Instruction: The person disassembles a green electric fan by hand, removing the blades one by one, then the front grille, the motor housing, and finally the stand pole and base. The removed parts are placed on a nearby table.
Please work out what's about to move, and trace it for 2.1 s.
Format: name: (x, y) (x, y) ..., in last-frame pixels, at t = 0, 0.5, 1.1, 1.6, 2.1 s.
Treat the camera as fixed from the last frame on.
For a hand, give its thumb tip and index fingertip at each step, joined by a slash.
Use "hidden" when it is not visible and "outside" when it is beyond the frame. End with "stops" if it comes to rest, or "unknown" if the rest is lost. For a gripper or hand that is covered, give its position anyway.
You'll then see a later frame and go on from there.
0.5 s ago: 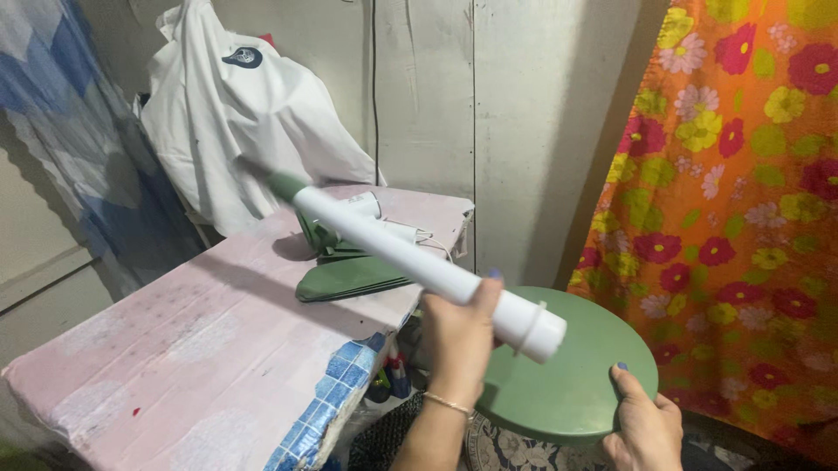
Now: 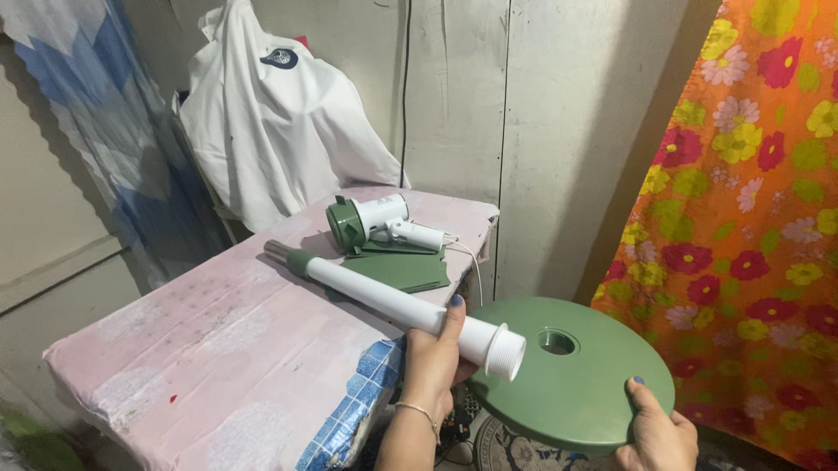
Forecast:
white fan stand pole with green collar: (394, 305) (373, 313) (355, 307) (334, 298) (334, 298)
round green fan base: (566, 370) (579, 354) (565, 284) (448, 267) (389, 279)
left hand: (457, 304)/(455, 309) (432, 309)/(452, 319) (403, 329)/(438, 342) (382, 373)/(351, 370) (325, 322)/(306, 316)
right hand: (637, 382)/(635, 386) (653, 369)/(650, 370) (648, 301)/(641, 306) (527, 264)/(516, 270) (464, 259)/(459, 274)

